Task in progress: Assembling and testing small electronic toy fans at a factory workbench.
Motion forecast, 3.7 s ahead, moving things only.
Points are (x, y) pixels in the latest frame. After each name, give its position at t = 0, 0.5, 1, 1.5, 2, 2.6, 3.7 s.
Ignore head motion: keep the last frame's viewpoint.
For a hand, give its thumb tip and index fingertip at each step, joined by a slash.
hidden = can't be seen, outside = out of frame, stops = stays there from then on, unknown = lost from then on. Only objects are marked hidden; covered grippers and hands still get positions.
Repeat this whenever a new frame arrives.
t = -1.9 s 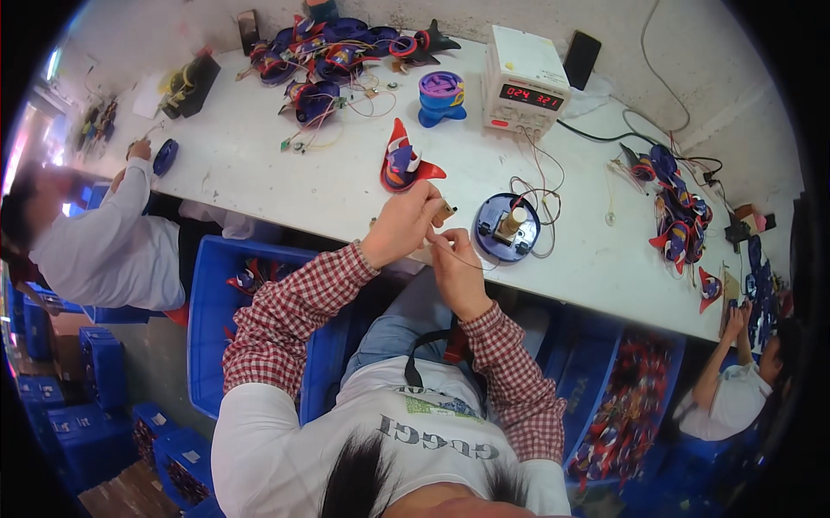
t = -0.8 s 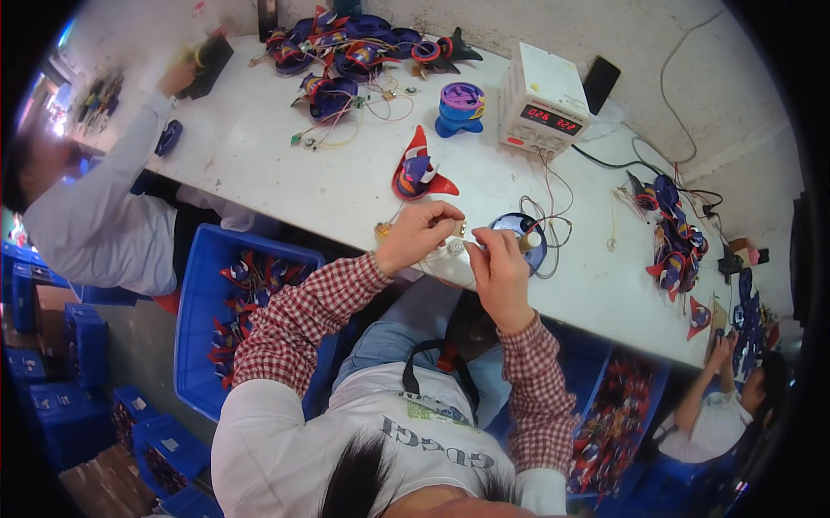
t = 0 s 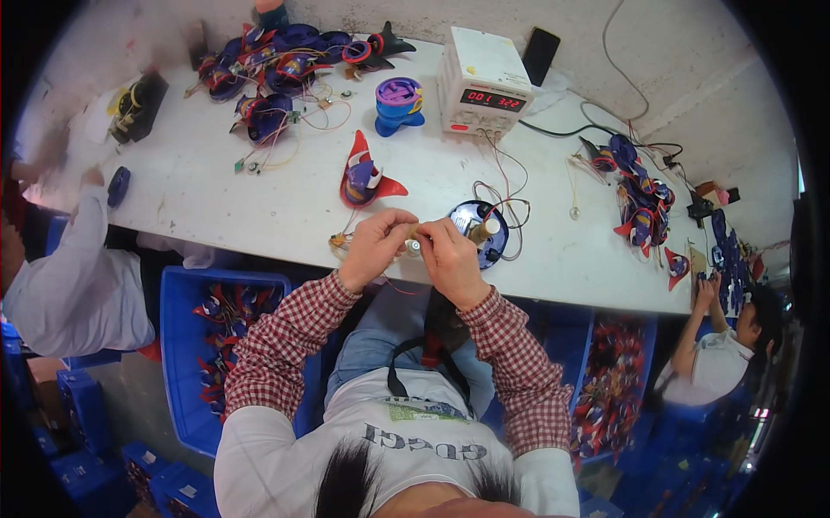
red and purple horned toy shell: (363, 177) (363, 177) (363, 177) (363, 177) (365, 174) (361, 154) (246, 175)
round dark blue toy base: (479, 232) (479, 232) (469, 224) (480, 228) (480, 228) (480, 228) (259, 207)
small circuit board with wires: (414, 233) (405, 216) (397, 227) (397, 227) (397, 227) (405, 189) hidden
battery test plug with leads: (484, 231) (484, 231) (482, 227) (569, 233) stops
left hand: (408, 230)/(416, 225) (414, 228)/(412, 211) (468, 259)/(462, 193) (410, 239)/(396, 193) (363, 200)/(353, 141) (364, 173)/(360, 144) (254, 204)/(247, 172)
right hand: (423, 237)/(420, 229) (439, 262)/(446, 242) (463, 226)/(473, 215) (578, 214)/(578, 215) (410, 270)/(404, 242) (411, 200)/(406, 180) (389, 238)/(386, 212)

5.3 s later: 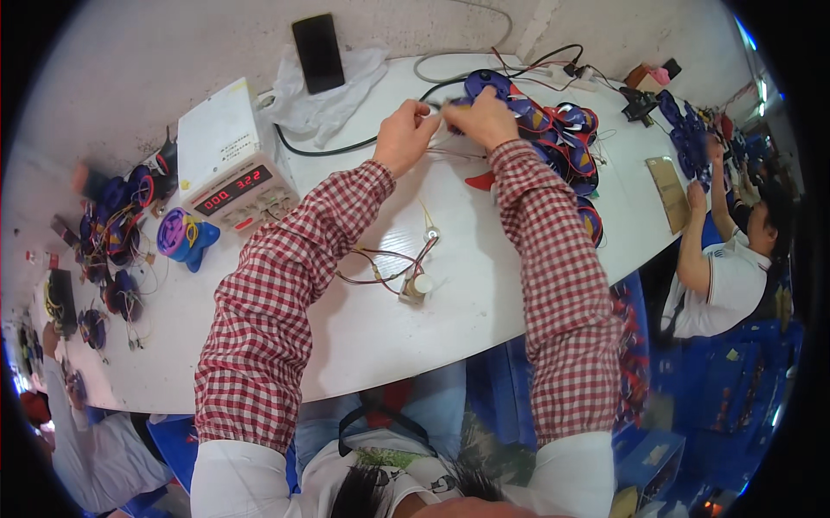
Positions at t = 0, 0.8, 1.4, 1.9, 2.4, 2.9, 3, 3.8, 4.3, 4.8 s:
battery test plug with leads: (415, 289) (415, 289) (415, 289) (415, 289) (415, 289) (415, 289) (415, 289) (442, 261) (328, 335) (311, 353)
red and purple horned toy shell: (459, 114) (394, 111) (302, 228) (156, 324) (148, 364) (184, 310) (184, 307) (182, 329) stops
round dark blue toy base: (488, 88) (353, 212) (372, 173) (511, 1) (316, 366) (325, 345) (319, 344) (327, 334) (319, 338) (315, 338)
small circuit board with wires: hidden hidden (387, 262) (289, 418) (222, 443) (244, 398) (244, 396) hidden hidden hidden
left hand: (435, 121)/(425, 119) (413, 90)/(404, 106) (320, 259)/(311, 222) (172, 365)/(151, 303) (159, 376)/(152, 355) (189, 318)/(185, 310) (195, 321)/(187, 311) (311, 311)/(304, 304) (299, 315)/(294, 305) (298, 316)/(295, 307)
right hand: (447, 113)/(485, 104) (466, 117)/(461, 114) (387, 157)/(398, 153) outside/(539, 5) (360, 332)/(356, 316) (319, 305)/(317, 286) (320, 299)/(315, 277) (437, 264)/(435, 251) (338, 334)/(336, 318) (328, 355)/(316, 346)

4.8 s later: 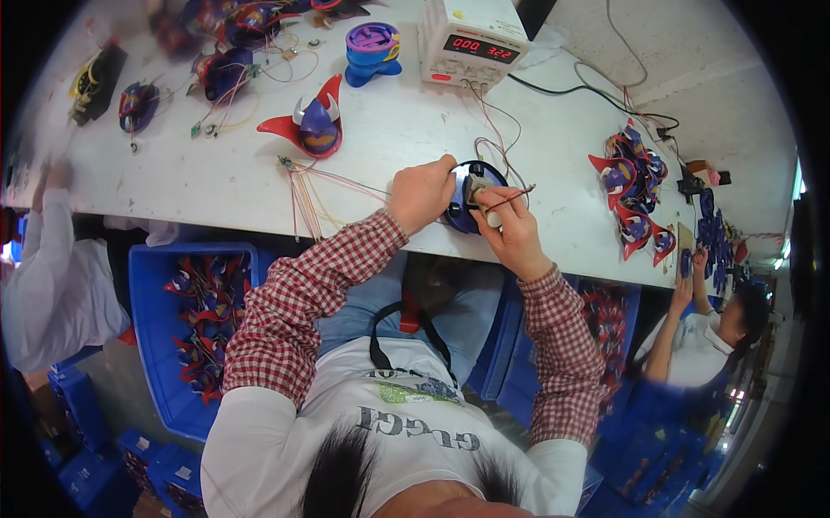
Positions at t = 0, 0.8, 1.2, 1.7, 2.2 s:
left hand: (452, 174)/(448, 166) (267, 185)/(270, 172) (316, 257)/(323, 250) (321, 245)/(330, 244) (324, 248)/(339, 242)
right hand: (480, 214)/(483, 199) (448, 272)/(451, 257) (352, 251)/(344, 231) (354, 233)/(351, 221) (340, 244)/(336, 233)

